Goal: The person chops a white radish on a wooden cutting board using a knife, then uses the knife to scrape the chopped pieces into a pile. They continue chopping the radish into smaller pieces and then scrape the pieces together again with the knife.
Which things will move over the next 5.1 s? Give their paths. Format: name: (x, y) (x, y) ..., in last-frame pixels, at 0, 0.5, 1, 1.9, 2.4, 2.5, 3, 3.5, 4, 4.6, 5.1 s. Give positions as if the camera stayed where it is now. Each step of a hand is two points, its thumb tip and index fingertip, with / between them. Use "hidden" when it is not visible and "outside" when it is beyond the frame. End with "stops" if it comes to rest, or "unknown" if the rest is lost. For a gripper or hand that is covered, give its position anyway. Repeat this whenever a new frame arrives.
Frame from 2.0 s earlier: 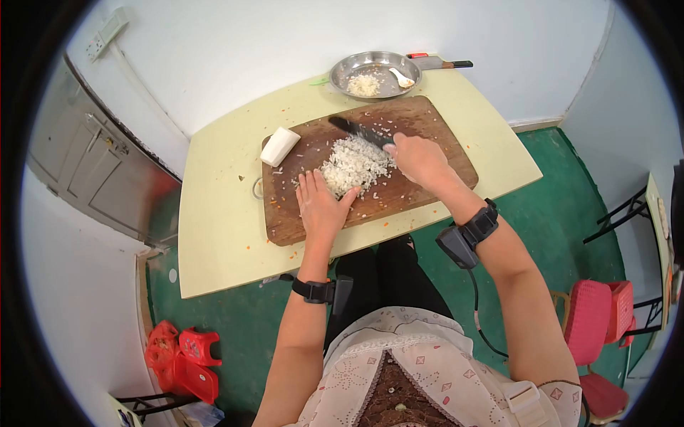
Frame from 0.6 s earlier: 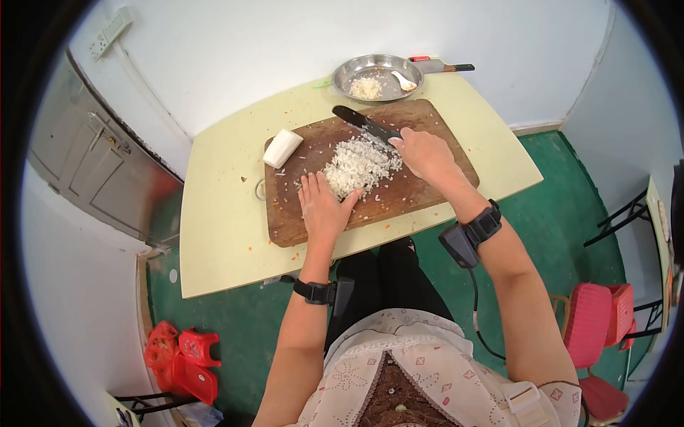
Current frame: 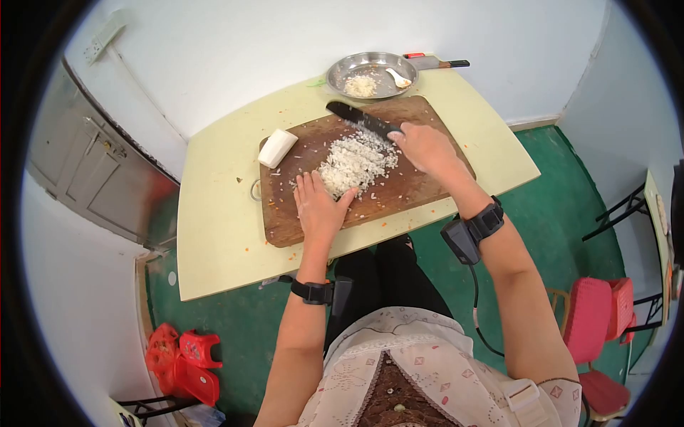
black kitchen knife: (368, 122) (398, 134) (374, 128) (362, 140) (357, 133) (357, 135) (359, 134) (361, 140) (363, 142) (370, 137) (369, 129)
right hand: (394, 134)/(408, 140) (411, 142)/(420, 155) (400, 139)/(409, 141) (388, 154)/(397, 150) (385, 153)/(388, 139) (385, 155)/(386, 142) (388, 151)/(388, 138) (390, 153)/(390, 139) (391, 153)/(392, 140) (397, 149)/(397, 135) (397, 150)/(397, 135)

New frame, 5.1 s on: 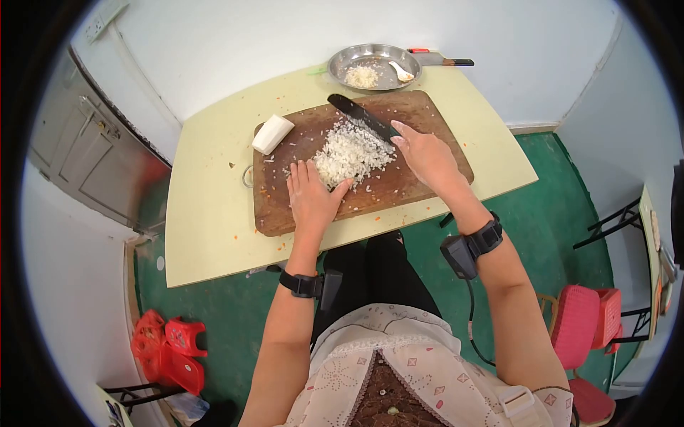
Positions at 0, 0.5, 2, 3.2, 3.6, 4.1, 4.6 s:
black kitchen knife: (370, 120) (372, 126) (409, 119) (370, 136) (399, 130) (465, 147) (394, 141)
right hand: (397, 143)/(397, 128) (398, 138)/(398, 124) (426, 136)/(430, 124) (398, 158)/(397, 138) (418, 150)/(416, 140) (479, 161)/(471, 160) (404, 166)/(405, 146)

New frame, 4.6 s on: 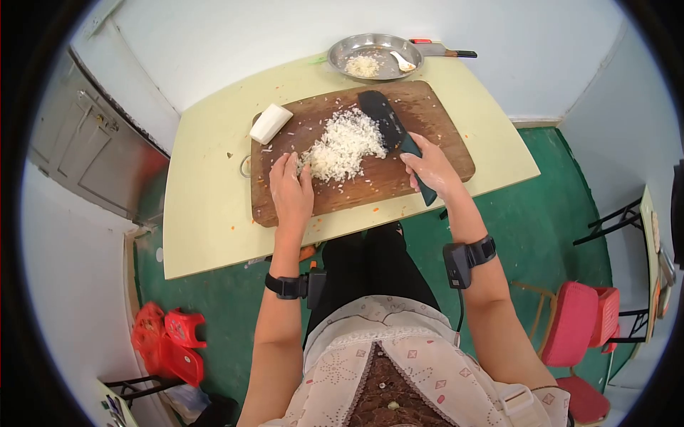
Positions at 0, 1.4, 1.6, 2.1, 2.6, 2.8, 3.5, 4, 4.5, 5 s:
black kitchen knife: (393, 131) (349, 129) (347, 116) (345, 125) (339, 137) (340, 126) (346, 133) stops
right hand: (404, 156)/(405, 136) (377, 154)/(373, 130) (376, 150)/(372, 125) (376, 151)/(370, 128) (374, 165)/(364, 139) (373, 160)/(365, 134) (379, 162)/(371, 135) (377, 159)/(370, 135) stops

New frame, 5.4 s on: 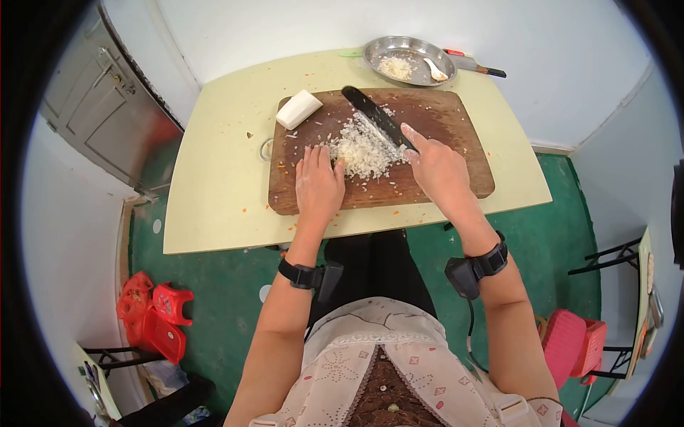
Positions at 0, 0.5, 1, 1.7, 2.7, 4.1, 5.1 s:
black kitchen knife: (381, 120) (375, 132) (369, 136) (371, 133) (375, 130) (370, 133) (368, 126)
right hand: (410, 155)/(405, 129) (408, 161)/(402, 139) stops

